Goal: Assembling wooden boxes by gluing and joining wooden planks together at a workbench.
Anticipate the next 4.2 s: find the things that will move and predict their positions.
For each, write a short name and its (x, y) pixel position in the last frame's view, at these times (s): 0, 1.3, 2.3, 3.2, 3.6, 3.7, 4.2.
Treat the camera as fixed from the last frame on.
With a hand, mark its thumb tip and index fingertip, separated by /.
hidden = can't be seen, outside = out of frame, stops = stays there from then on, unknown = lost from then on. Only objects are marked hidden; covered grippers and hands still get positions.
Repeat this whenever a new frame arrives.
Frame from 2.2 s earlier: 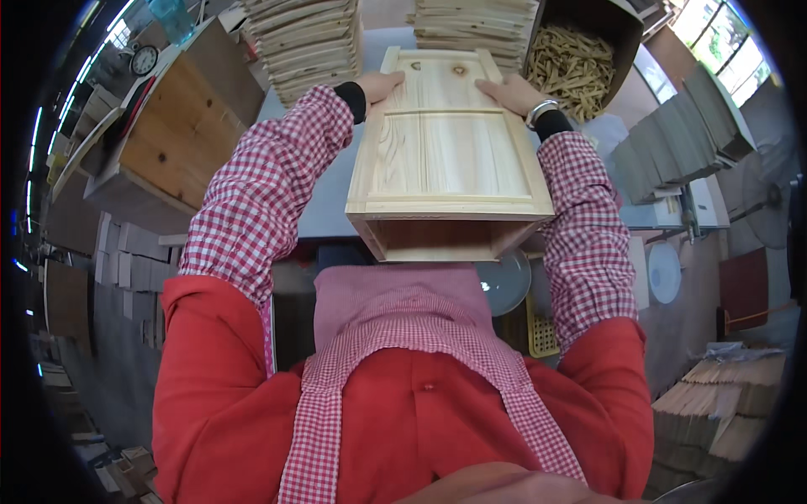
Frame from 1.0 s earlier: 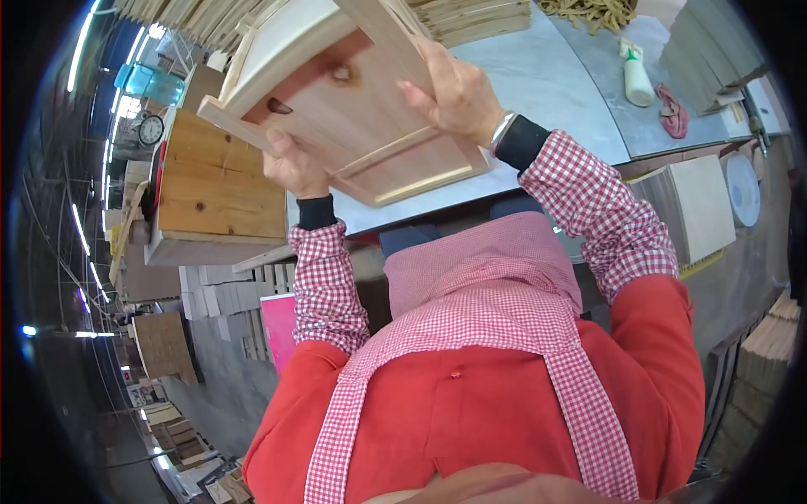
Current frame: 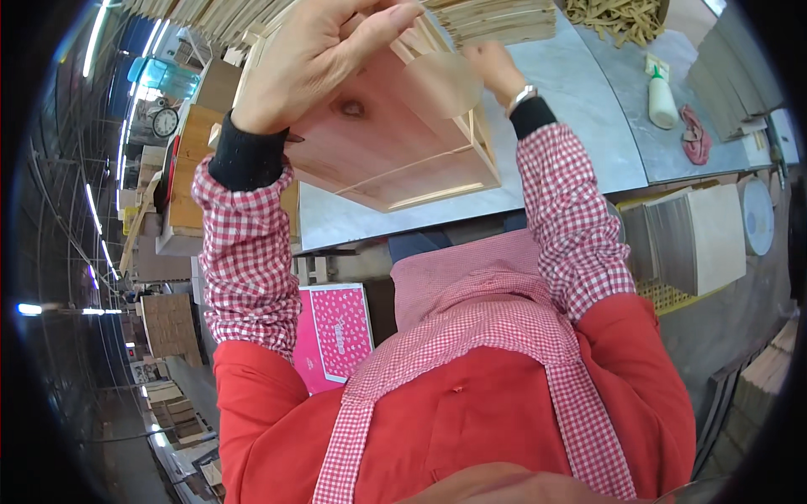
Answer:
pale wooden box: (372, 113) (384, 105) (336, 88) (299, 50) (294, 61) (286, 56) (256, 61)
tan rubber band: (403, 166) (433, 144) (270, 185) hidden hidden hidden hidden
left hand: outside (364, 110)/(367, 127) (244, 127)/(228, 130) (287, 29)/(312, 29) (282, 37)/(308, 37) (278, 35)/(304, 35) (238, 89)/(259, 75)
right hand: (462, 44)/(468, 59) outside outside outside outside outside outside

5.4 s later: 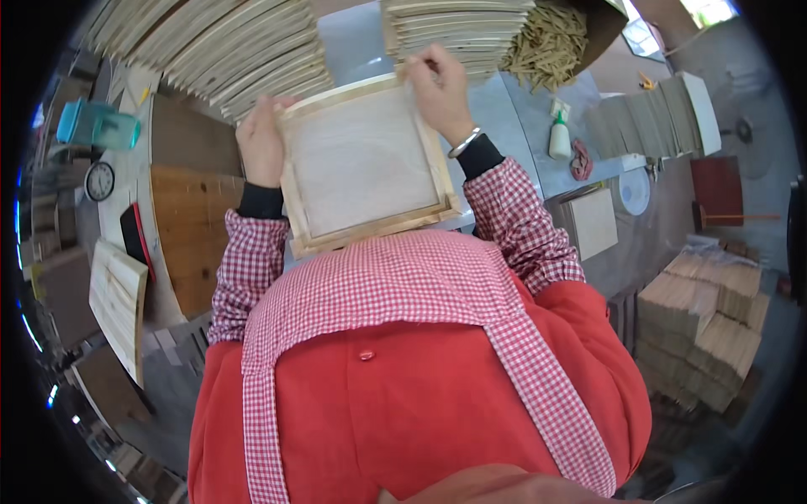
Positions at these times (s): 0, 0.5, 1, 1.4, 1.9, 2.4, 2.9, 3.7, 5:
pale wooden box: (363, 161) (351, 182) (344, 171) (362, 172) stops
tan rubber band: hidden hidden (506, 96) (506, 43) (355, 144) (306, 141) (353, 191) (371, 226) (368, 234)
left hand: (262, 98)/(291, 105) (233, 116)/(262, 125) (248, 113)/(277, 119) (302, 92)/(293, 71) (360, 146)/(357, 130) (275, 161)/(255, 166) (287, 233)/(272, 230) (294, 241)/(285, 208) (390, 195)/(374, 149)
right hand: (409, 62)/(407, 67) (506, 90)/(510, 88) (496, 114)/(499, 115) (496, 64)/(507, 59) (388, 138)/(390, 128) (403, 136)/(404, 115) (469, 169)/(494, 154) (468, 191)/(461, 171) (480, 243)/(478, 238)

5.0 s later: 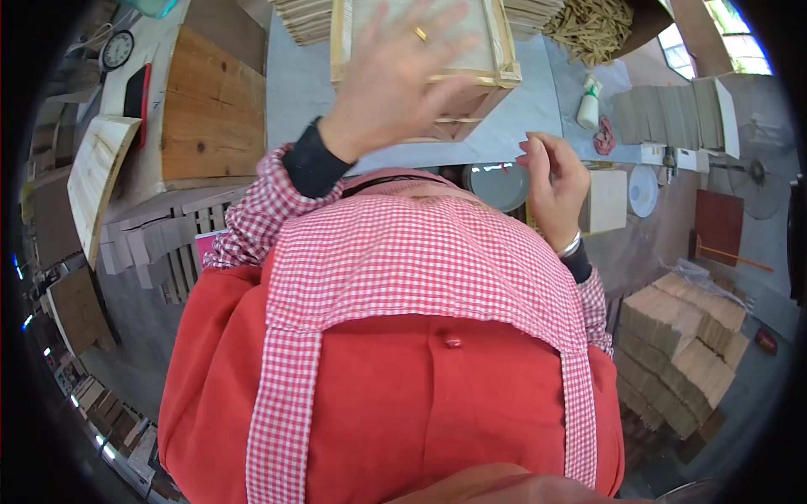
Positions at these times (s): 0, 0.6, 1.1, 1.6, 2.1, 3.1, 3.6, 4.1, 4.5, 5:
pale wooden box: (441, 63) (437, 67) (426, 67) (406, 56) (431, 69) (423, 82) (408, 57) (366, 59) (449, 81) (491, 48)
left hand: (464, 53)/(457, 11) outside/(358, 2) outside (325, 0)/outside outside (353, 22)/(365, 25) (322, 17)/(337, 13) (294, 106)/(295, 90) (355, 49)/(400, 55) outside/(399, 3)
right hand: (529, 146)/(526, 144) (533, 50)/(527, 45) (513, 35)/(501, 34) (509, 23)/(504, 11) (487, 95)/(468, 96) (513, 46)/(509, 30) (508, 36)/(514, 1) (468, 79)/(458, 76) (527, 137)/(516, 120) (559, 149)/(553, 123)

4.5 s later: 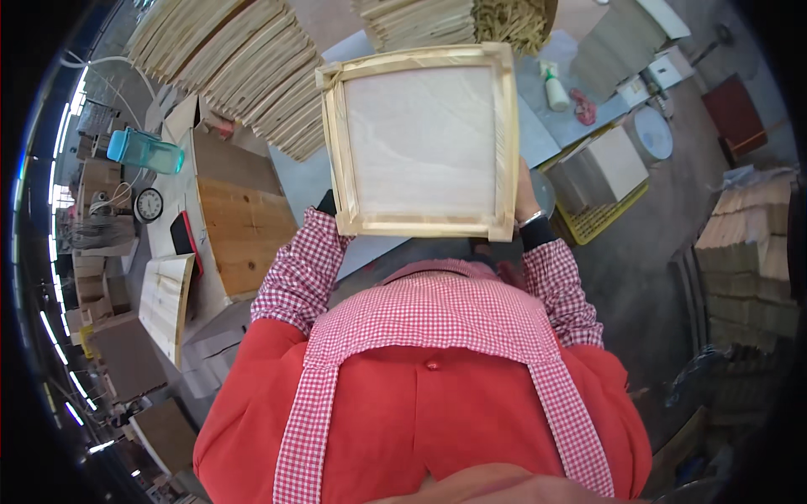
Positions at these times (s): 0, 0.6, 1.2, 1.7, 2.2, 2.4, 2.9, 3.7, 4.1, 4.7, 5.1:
pale wooden box: (420, 141) (422, 101) (400, 127) (387, 112) (383, 113) (385, 119) (376, 126) (366, 153) (366, 154) (367, 164) (374, 149)
tan rubber band: hidden hidden hidden hidden hidden hidden hidden (442, 164) (452, 151) stops
left hand: (335, 153)/(369, 142) (297, 127)/(342, 106) (321, 132)/(314, 118) (492, 186)/(492, 114) (485, 134)/(456, 73) (494, 140)/(462, 88) (308, 106)/(309, 97) (386, 141)/(393, 145) (370, 188)/(377, 183) (433, 199)/(426, 188) (373, 187)/(381, 184)
right hand: (503, 150)/(491, 141) (522, 144)/(510, 126) (495, 105)/(473, 105) (487, 135)/(476, 120) (448, 45)/(439, 23) (436, 46)/(430, 33) (370, 148)/(339, 137) (394, 144)/(357, 144) (399, 144)/(364, 141) (391, 146)/(359, 139) (397, 128)/(368, 114)

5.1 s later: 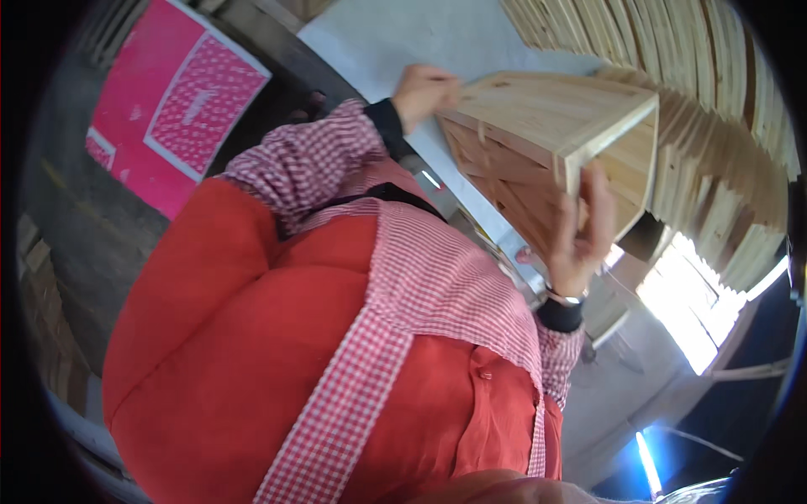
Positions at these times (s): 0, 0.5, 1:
pale wooden box: (555, 154) (571, 171) (236, 226)
left hand: (465, 85)/(466, 91) (569, 138)/(570, 113) (196, 285)/(183, 238)
right hand: (580, 202)/(604, 174) (612, 238)/(602, 217) (349, 185)/(351, 159)

